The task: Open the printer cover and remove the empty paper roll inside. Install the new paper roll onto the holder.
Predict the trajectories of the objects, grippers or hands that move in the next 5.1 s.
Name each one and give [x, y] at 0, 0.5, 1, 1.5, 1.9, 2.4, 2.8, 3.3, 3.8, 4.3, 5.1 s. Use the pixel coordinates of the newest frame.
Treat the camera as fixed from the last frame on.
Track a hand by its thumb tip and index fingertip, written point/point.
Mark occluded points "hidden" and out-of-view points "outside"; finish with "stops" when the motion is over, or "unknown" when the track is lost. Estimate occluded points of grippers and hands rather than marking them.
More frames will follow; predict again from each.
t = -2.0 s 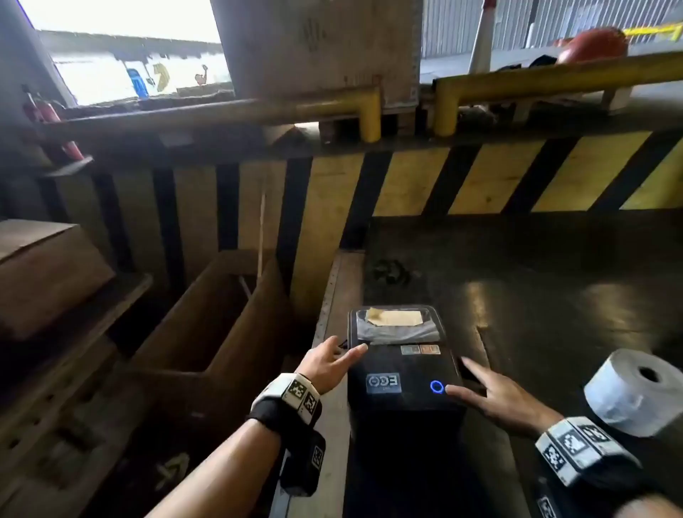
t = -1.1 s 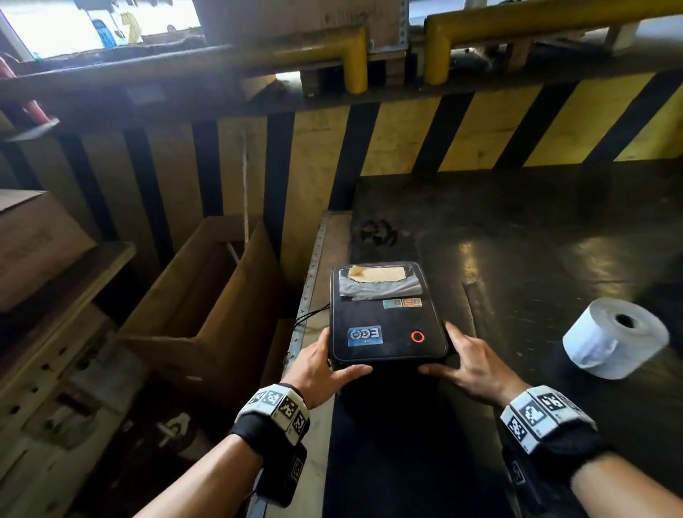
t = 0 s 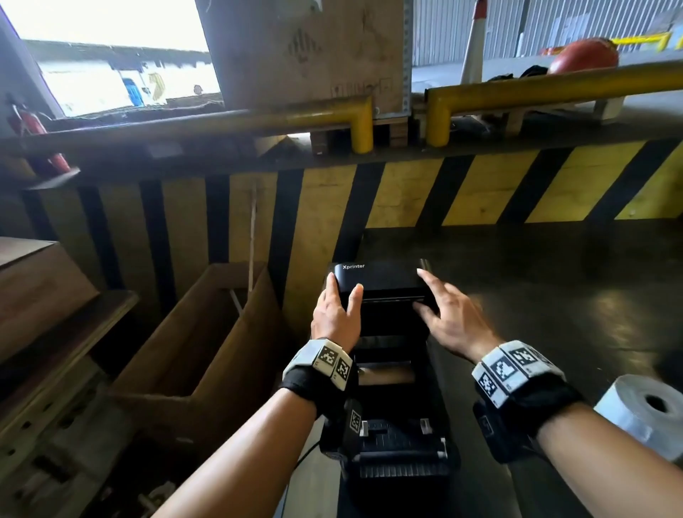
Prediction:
empty brown cardboard core: [385, 375] [385, 375] [384, 375] [428, 364] [582, 468] [629, 514] [612, 508] outside outside outside outside
black roll holder spindle: hidden hidden [417, 374] [469, 369] [664, 507] outside outside outside outside outside outside
black holder end disc: hidden hidden [356, 373] [392, 351] [512, 428] [552, 488] [513, 490] outside hidden hidden hidden
left hand: [358, 285]/[331, 271] [356, 308]/[327, 292] [366, 386]/[357, 365] [395, 364]/[396, 336] [513, 455]/[524, 424] [562, 510]/[543, 460] outside/[503, 481] outside/[481, 501] outside/[541, 503] outside/[525, 510] [611, 435]/[586, 395]
right hand: [414, 305]/[419, 268] [426, 335]/[443, 290] [407, 406]/[414, 360] [479, 380]/[476, 356] [659, 486]/[643, 467] [669, 507]/[647, 505] [641, 492]/[630, 495] [632, 507]/[621, 510] [651, 493]/[634, 494] outside [632, 417]/[637, 372]

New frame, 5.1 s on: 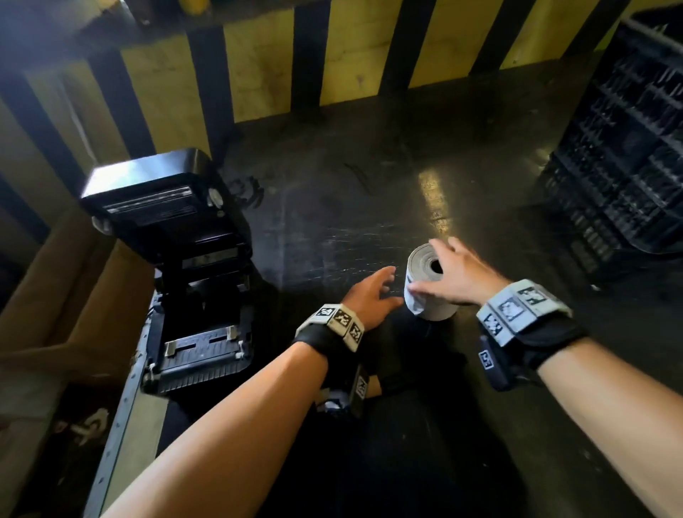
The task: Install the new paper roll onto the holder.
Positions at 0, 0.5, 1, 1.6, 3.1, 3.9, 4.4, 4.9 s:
black roll holder spindle: [414, 377] [414, 377] [414, 377] [414, 377] [414, 377] [414, 377] [425, 375] [439, 338]
white paper roll: [430, 283] [421, 288] [392, 302] [381, 306] [366, 308] [359, 315] [355, 318] [350, 321]
small white tape piece: hidden hidden hidden hidden [430, 275] [448, 324] stops
left hand: [400, 303]/[393, 270] [419, 310]/[405, 263] [389, 342]/[368, 265] [376, 322]/[360, 269] [364, 315]/[349, 273] [355, 339]/[352, 288] [352, 345]/[347, 293] [341, 315]/[340, 295]
right hand: [410, 285]/[433, 241] [415, 268]/[434, 243] [412, 267]/[397, 279] [399, 275]/[400, 258] [442, 267]/[438, 262] [454, 324]/[467, 328] [438, 360]/[443, 352] [460, 325]/[469, 313]

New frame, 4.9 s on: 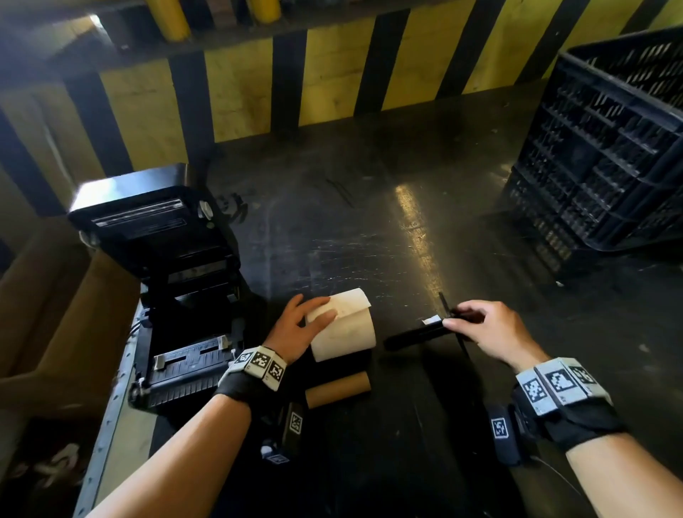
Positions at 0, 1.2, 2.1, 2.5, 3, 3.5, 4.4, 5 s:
black roll holder spindle: [427, 332] [413, 309] [374, 307] [372, 274] [354, 356] [311, 393] [270, 404] [238, 373]
black holder end disc: hidden hidden hidden hidden hidden [290, 408] [256, 377] [257, 339]
white paper roll: [340, 325] [339, 323] [337, 315] [334, 282] [319, 344] [378, 382] [342, 392] [312, 359]
left hand: [332, 318]/[331, 300] [333, 317]/[309, 297] [329, 314]/[316, 294] [321, 284]/[311, 254] [282, 336]/[278, 299] [290, 432]/[281, 396] [255, 373]/[257, 365] [244, 338]/[258, 326]
right hand: [444, 321]/[452, 310] [426, 303]/[434, 294] [369, 299]/[366, 299] [364, 238]/[354, 232] [335, 319]/[329, 311] [396, 356]/[385, 357] [357, 371]/[352, 367] [334, 334]/[324, 342]

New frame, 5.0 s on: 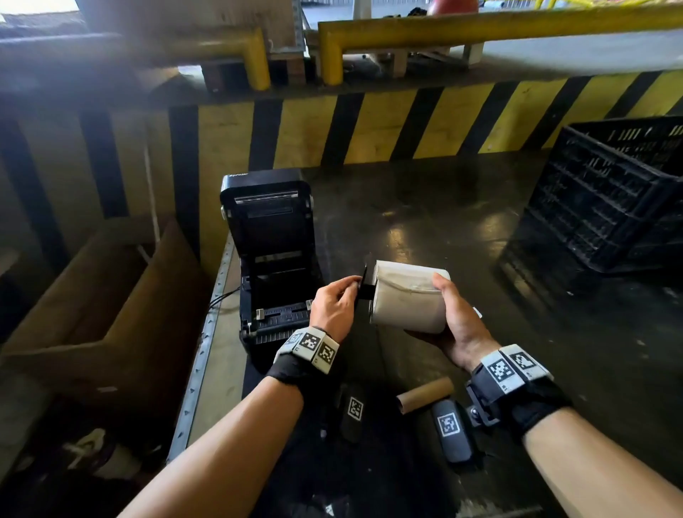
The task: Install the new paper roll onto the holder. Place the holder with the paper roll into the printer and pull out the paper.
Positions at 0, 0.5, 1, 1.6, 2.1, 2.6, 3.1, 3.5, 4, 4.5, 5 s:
black roll holder spindle: [369, 292] [353, 263] [404, 235] [336, 227] [307, 224] [311, 222] [302, 226] [300, 231] [306, 255] [311, 264] [311, 268]
black holder end disc: [363, 286] [343, 264] [334, 257] [268, 250] [242, 247] [247, 244] [237, 248] [235, 241] [247, 264] [253, 271] [255, 279]
white paper roll: [410, 297] [395, 261] [372, 252] [304, 239] [276, 235] [281, 233] [272, 238] [268, 239] [276, 262] [281, 271] [283, 274]
left hand: [356, 282]/[362, 279] [343, 257]/[352, 260] [337, 241]/[345, 254] [287, 243]/[290, 243] [257, 243]/[265, 236] [265, 242]/[269, 231] [256, 250]/[256, 229] [253, 247]/[244, 224] [269, 270]/[249, 248] [269, 279]/[251, 253] [273, 288]/[253, 263]
right hand: [430, 276]/[417, 287] [410, 239]/[399, 241] [388, 229]/[379, 226] [329, 216]/[319, 220] [308, 215]/[298, 208] [310, 215]/[302, 206] [303, 219]/[297, 219] [301, 228]/[299, 229] [309, 255]/[314, 260] [312, 270]/[313, 269] [313, 268]/[313, 265]

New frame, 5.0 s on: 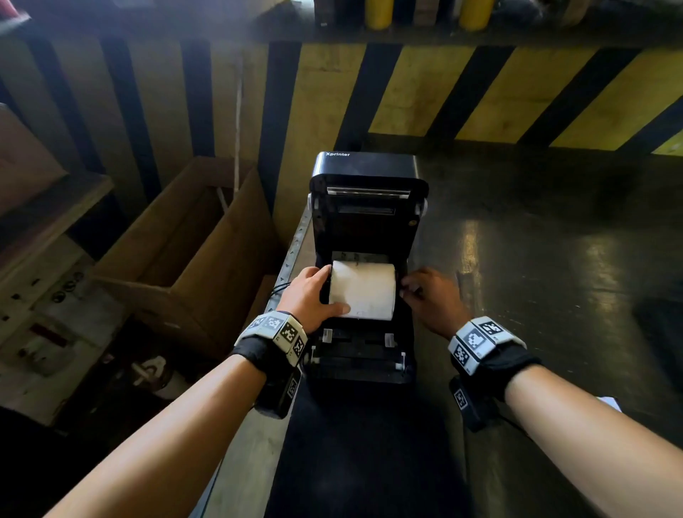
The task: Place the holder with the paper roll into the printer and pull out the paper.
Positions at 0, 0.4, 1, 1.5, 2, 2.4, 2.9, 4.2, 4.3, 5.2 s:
white paper roll: [363, 289] [363, 299] [370, 307] [368, 306] [366, 304] [365, 305] [368, 311] [362, 342] [364, 349] [367, 358]
left hand: [349, 307]/[331, 265] [343, 293]/[328, 293] [341, 308]/[333, 309] [338, 321]/[330, 323] [337, 323]/[332, 320] [337, 325]/[331, 322] [347, 336]/[345, 320] [332, 377]/[329, 366] [332, 383]/[328, 376] [329, 423]/[328, 415]
right hand: [402, 291]/[402, 285] [386, 298]/[395, 314] [385, 317]/[389, 317] [385, 322]/[387, 321] [385, 325]/[387, 322] [384, 326]/[387, 323] [384, 330]/[386, 328] [377, 377]/[379, 377] [377, 385]/[380, 384] [384, 432]/[380, 426]

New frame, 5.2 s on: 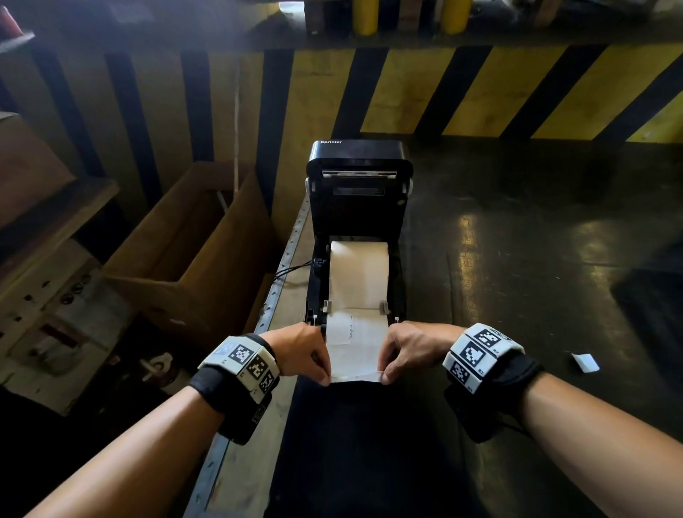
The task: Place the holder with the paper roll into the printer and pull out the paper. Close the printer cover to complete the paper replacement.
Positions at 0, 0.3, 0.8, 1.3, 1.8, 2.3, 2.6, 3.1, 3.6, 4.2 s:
black label printer cover: [359, 189] [359, 189] [360, 186] [360, 189] [360, 246] [358, 270] stops
white paper roll: [359, 278] [351, 345] stops
left hand: [332, 378]/[331, 373] [324, 259]/[321, 247] [319, 151]/[310, 165] [317, 174]/[311, 182] [323, 266]/[320, 244] [336, 312]/[320, 267] [339, 319]/[316, 265] stops
right hand: [381, 382]/[378, 380] [379, 270]/[379, 265] [395, 153]/[402, 145] [401, 169]/[408, 161] [390, 281]/[395, 248] [384, 309]/[399, 265] [383, 323]/[406, 265] [382, 322]/[408, 268] stops

